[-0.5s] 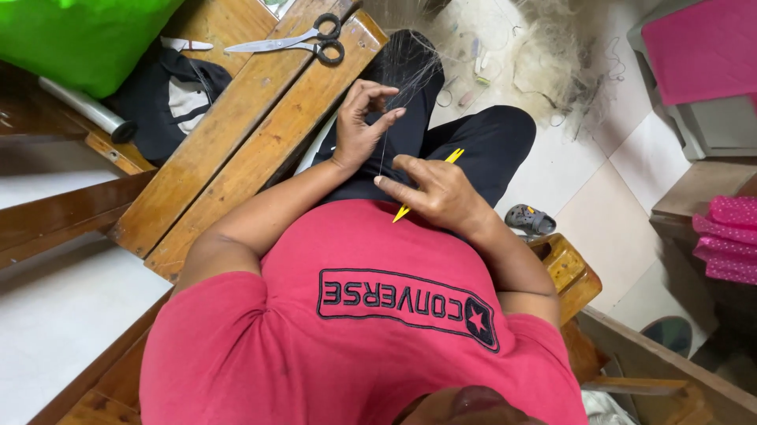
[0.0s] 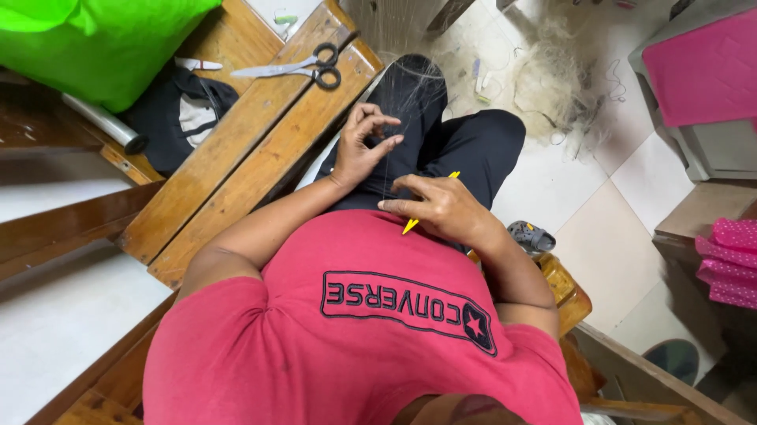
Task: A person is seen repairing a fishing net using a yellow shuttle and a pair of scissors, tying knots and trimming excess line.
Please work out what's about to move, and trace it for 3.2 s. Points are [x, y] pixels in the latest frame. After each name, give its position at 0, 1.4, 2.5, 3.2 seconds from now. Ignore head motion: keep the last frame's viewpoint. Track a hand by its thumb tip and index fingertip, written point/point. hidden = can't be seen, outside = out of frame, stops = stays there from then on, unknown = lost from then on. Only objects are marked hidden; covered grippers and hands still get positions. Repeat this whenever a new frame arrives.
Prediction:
yellow netting shuttle: [431, 203] [509, 85] [518, 142] [469, 164]
translucent fishing net: [408, 77] outside [425, 55] [432, 68]
left hand: [401, 136]/[397, 121] [422, 93]/[422, 78] [405, 104]/[387, 68] [413, 119]/[406, 84]
right hand: [400, 206]/[386, 207] [471, 102]/[461, 104] [482, 142]/[477, 105] [443, 174]/[418, 168]

